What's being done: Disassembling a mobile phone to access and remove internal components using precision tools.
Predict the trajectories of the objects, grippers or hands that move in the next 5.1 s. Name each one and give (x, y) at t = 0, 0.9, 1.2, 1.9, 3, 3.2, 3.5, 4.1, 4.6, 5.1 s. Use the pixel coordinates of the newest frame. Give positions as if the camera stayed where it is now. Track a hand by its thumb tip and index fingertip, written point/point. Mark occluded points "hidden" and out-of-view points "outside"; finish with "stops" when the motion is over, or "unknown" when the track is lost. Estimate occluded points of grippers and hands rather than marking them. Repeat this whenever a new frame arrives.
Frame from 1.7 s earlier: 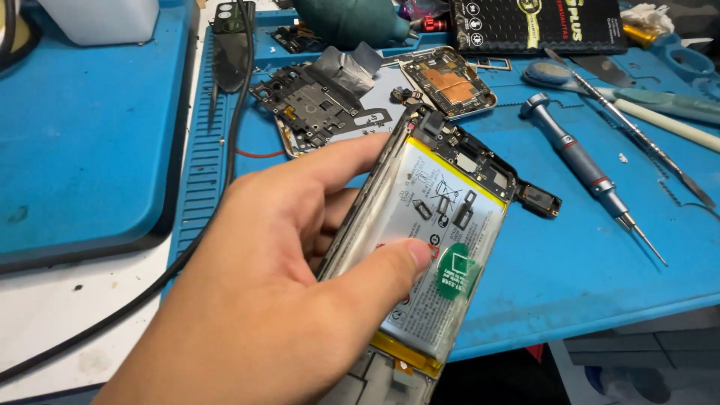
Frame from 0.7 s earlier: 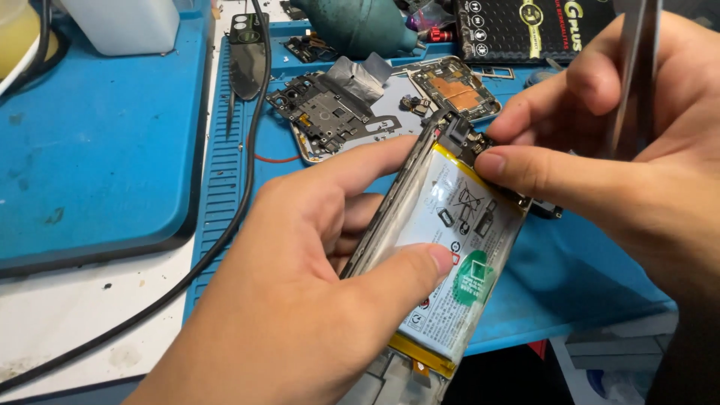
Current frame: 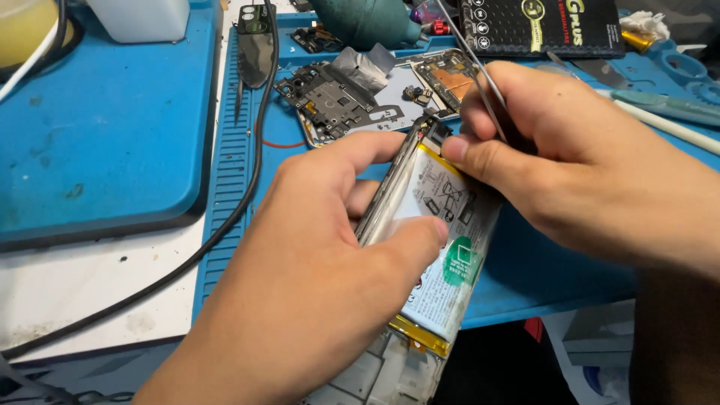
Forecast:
opened phone frame with battery: (428, 253) (398, 235) (399, 235) (402, 233) (431, 245) (430, 244) (427, 243) (426, 243) (425, 246) (425, 249)
metal tweezers: (481, 77) (468, 107) (472, 116) (506, 123) hidden hidden hidden (540, 59) (583, 69) (570, 75)
small black charging circuit board: (447, 135) (414, 125) (408, 124) (417, 115) (444, 122) (441, 122) (436, 122) (435, 121) (432, 126) (432, 131)
left hand: (445, 222)/(471, 167) (401, 178)/(382, 104) (406, 151)/(391, 95) (408, 149)/(401, 100) (421, 104)/(452, 133) (387, 102)/(391, 163) (384, 114)/(368, 170) (378, 119)/(351, 176) (373, 143)/(335, 181) (375, 144)/(337, 181)
right hand: (448, 143)/(490, 150) (461, 122)/(447, 105) (469, 129)/(467, 106) (498, 132)/(502, 122) (498, 140)/(512, 93) (500, 138)/(514, 93) (512, 126)/(520, 87) (554, 111)/(567, 71) (629, 56)/(574, 50) (613, 54)/(561, 50)

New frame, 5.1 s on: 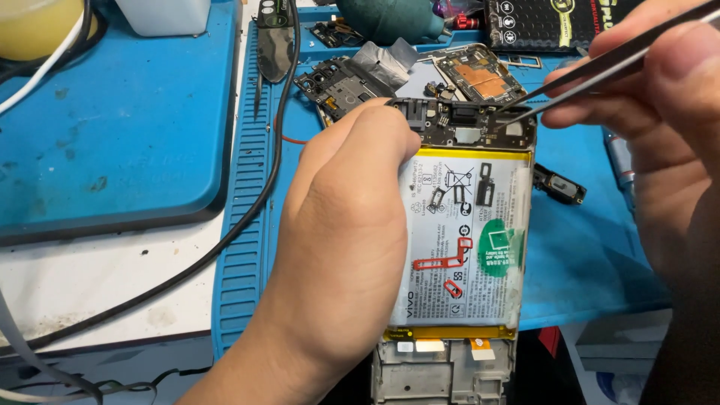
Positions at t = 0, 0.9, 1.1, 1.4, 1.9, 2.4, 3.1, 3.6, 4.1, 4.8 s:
opened phone frame with battery: (454, 252) (461, 265) (462, 264) (467, 240) (475, 230) (478, 232) (481, 234) (480, 235) (477, 243) (477, 241)
metal tweezers: (613, 68) (586, 56) (586, 62) (632, 42) (617, 103) (581, 117) (578, 130) (581, 127) (680, 156) (633, 147)
small black charging circuit board: (466, 126) (473, 140) (473, 141) (452, 120) (443, 110) (445, 113) (450, 114) (451, 103) (446, 82) (512, 31)
left hand: (402, 139)/(362, 177) (413, 153)/(384, 184) (420, 152)/(415, 183) (393, 141)/(427, 85) (398, 141)/(413, 76) (402, 144)/(414, 78) (412, 144)/(421, 74) (443, 116)/(450, 82) (411, 99)/(455, 117) (437, 145)/(442, 88)
right hand: (666, 44)/(603, 41) (617, 24)/(590, 35) (600, 32)/(591, 38) (711, 64)/(636, 23) (642, 80)/(638, 75) (583, 114)/(624, 80) (578, 115)/(617, 128) (595, 118)/(622, 119) (707, 104)/(623, 17) (574, 44)/(644, 75)

